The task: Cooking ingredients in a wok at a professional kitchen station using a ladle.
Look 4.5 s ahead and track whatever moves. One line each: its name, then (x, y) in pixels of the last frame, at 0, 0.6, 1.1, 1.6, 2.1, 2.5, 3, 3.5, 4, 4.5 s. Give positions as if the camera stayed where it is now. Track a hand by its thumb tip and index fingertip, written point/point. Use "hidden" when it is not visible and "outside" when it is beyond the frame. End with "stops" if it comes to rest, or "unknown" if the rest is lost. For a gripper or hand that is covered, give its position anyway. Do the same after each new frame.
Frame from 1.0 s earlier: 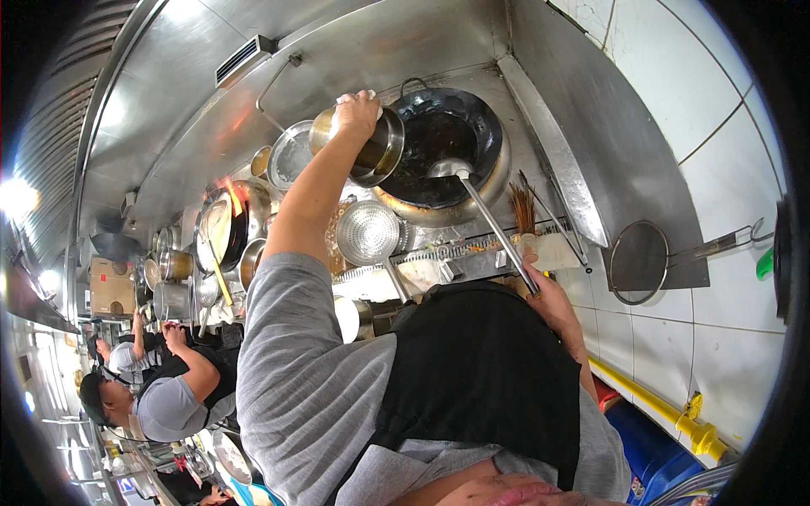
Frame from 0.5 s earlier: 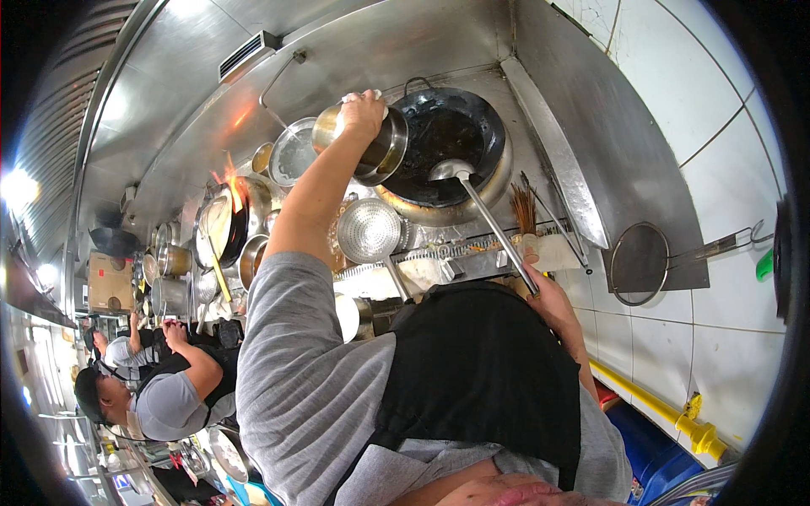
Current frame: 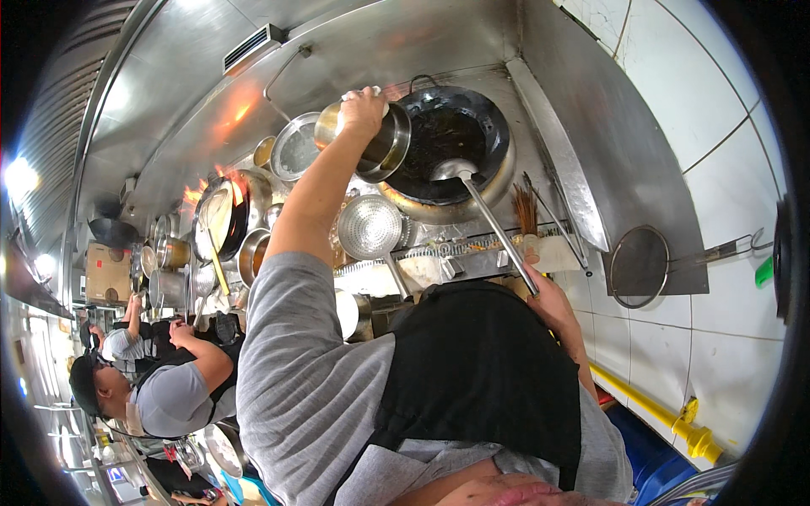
stainless steel oil pot: (364, 139) (336, 185) (353, 225) (288, 181) (297, 158) (296, 156) (298, 166) (313, 206) (290, 207) (290, 207)
long-handled steel ladle: (485, 213) (486, 210) (490, 200) (487, 198) (481, 202) (477, 203) (480, 201) (511, 187) (512, 184) (535, 160)
white cloth: (364, 96) (294, 195) (315, 250) (253, 194) (273, 166) (282, 172) (274, 178) (313, 241) (336, 240) (485, 257)
left hand: (372, 114)/(379, 98) (303, 202)/(290, 193) (322, 250)/(315, 245) (267, 201)/(252, 190) (287, 178)/(287, 165) (297, 188)/(299, 176) (291, 189)/(282, 175) (307, 233)/(297, 239) (331, 230)/(321, 234) (491, 259)/(474, 237)
right hand: (531, 297)/(528, 263) (536, 293)/(529, 258) (550, 276)/(538, 243) (544, 279)/(535, 244) (527, 290)/(523, 254) (523, 291)/(520, 256) (529, 290)/(524, 254) (534, 285)/(540, 251) (535, 275)/(541, 244) (557, 251)/(565, 219)

